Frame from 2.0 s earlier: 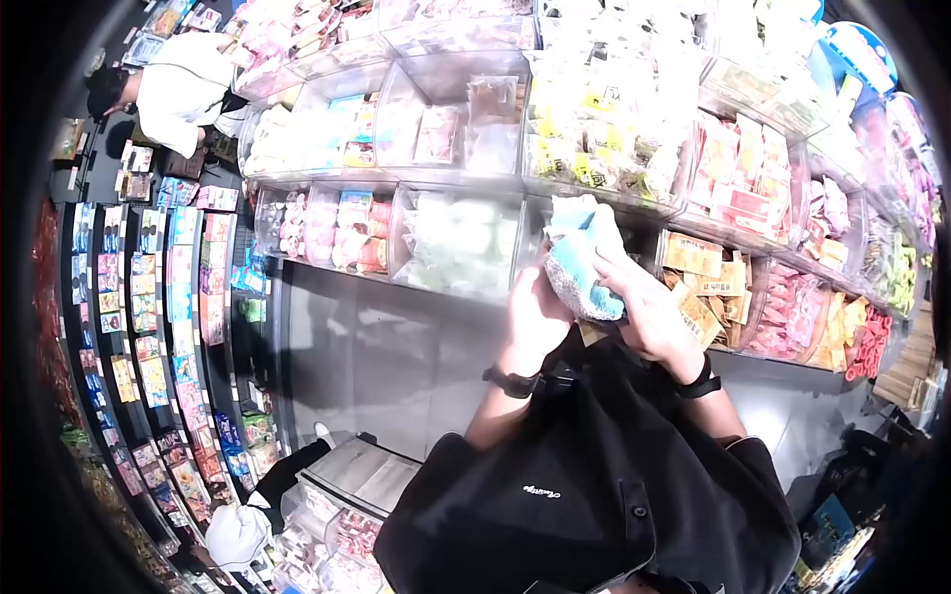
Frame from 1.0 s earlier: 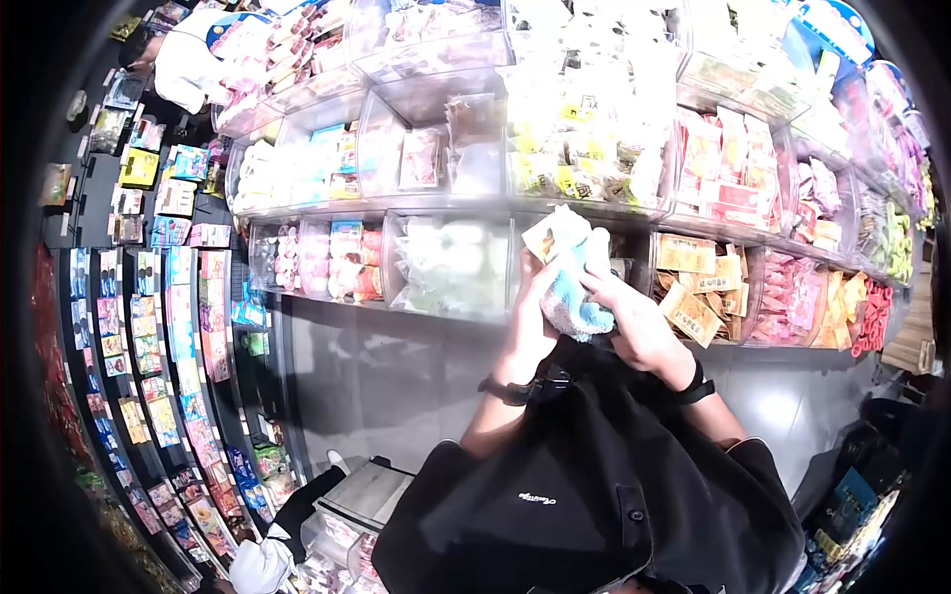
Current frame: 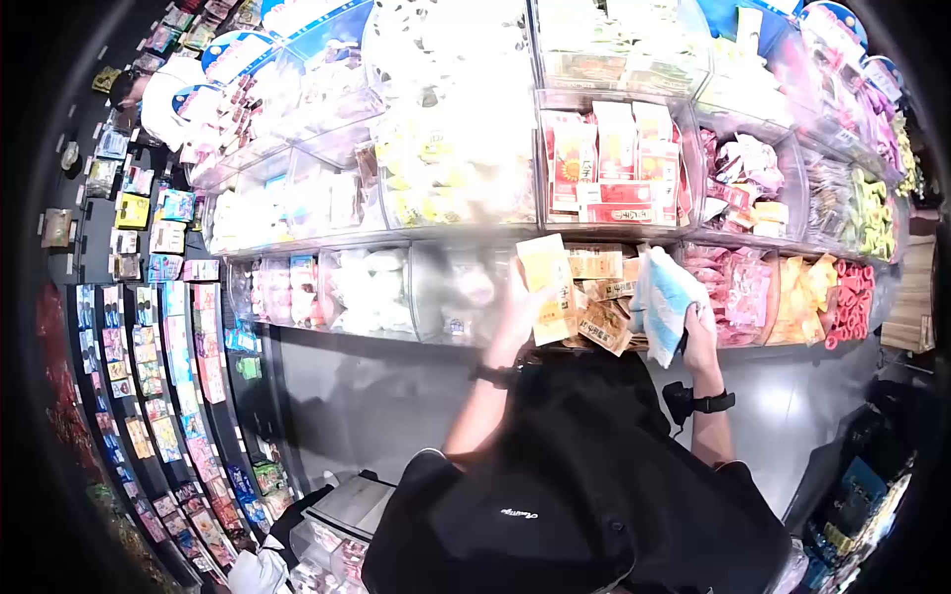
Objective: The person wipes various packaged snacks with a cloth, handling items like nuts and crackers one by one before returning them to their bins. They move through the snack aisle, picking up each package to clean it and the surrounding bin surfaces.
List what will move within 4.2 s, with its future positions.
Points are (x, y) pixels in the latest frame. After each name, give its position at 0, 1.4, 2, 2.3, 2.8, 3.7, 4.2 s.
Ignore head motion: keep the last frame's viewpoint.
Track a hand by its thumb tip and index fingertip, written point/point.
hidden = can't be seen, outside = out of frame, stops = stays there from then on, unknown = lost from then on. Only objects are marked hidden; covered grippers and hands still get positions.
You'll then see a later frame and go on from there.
blue and white striped cloth: (664, 304) hidden hidden (724, 265) (674, 293) (689, 281) (687, 274)
red and cream sunflower seed packet: (626, 200) (619, 202) (644, 284) (648, 275) (634, 268) (605, 280) (652, 288)
left hand: (560, 283)/(540, 257) (640, 216)/(629, 194) (650, 288)/(625, 247) (662, 298)/(623, 253) (669, 314)/(623, 262) (610, 308)/(557, 263) (644, 290)/(628, 250)

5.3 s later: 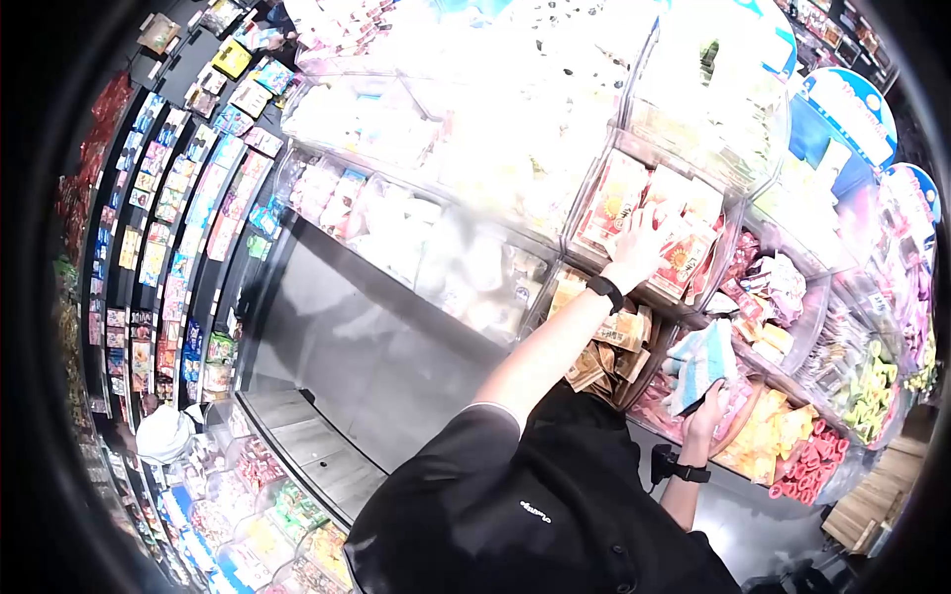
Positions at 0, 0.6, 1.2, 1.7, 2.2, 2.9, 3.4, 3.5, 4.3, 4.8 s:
blue and white striped cloth: (701, 364) (657, 337) (556, 323) (519, 281) (406, 213) (456, 229) (445, 231) (455, 233) (541, 270) (549, 284)
red and cream sunflower seed packet: (669, 232) (642, 244) stops
clear nut packet with yellow label: hidden hidden (475, 168) (413, 200) (386, 223) (405, 239) (431, 228) (441, 231) (486, 165) (481, 173)
left hand: (667, 267)/(674, 215) (488, 211)/(480, 192) (476, 188)/(477, 165) (393, 203)/(396, 194) (373, 221)/(392, 206) (383, 213)/(399, 200) (420, 214)/(437, 211) (426, 214)/(442, 212) (472, 156)/(474, 151) (467, 151)/(463, 144)
right hand: (721, 378)/(719, 364) (681, 355)/(681, 337) (576, 343)/(587, 326) (527, 300)/(543, 286) (411, 244)/(410, 215) (444, 250)/(463, 231) (447, 251)/(458, 232) (454, 256)/(463, 238) (543, 286)/(564, 280) (548, 307)/(571, 300)

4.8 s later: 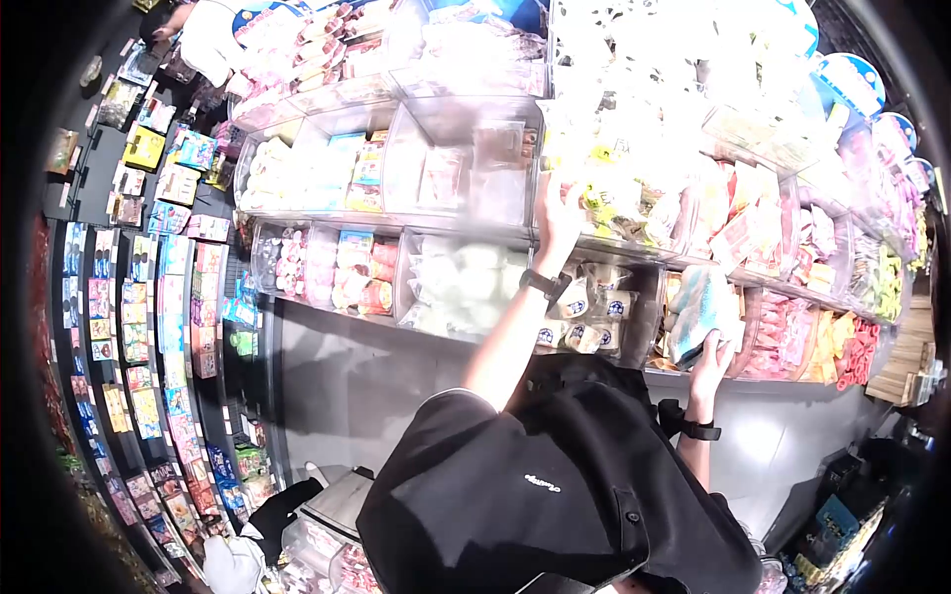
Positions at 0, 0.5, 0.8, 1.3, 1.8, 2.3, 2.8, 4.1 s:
blue and white striped cloth: (701, 309) (696, 320) (695, 321) (696, 324) (689, 321) (671, 313) (682, 326) (722, 346)
left hand: (582, 187)/(574, 179) (563, 192)/(559, 180) (564, 197)/(553, 182) (570, 216)/(573, 201) (588, 228)/(600, 211) (518, 285)/(521, 275) (548, 339)/(546, 329) (577, 303)/(567, 287)
right hand: (715, 332)/(724, 317) (711, 337)/(718, 322) (710, 342)/(718, 326) (708, 344)/(718, 328) (706, 345)/(714, 330) (690, 331)/(697, 316) (702, 339)/(704, 320) (736, 359)/(738, 343)

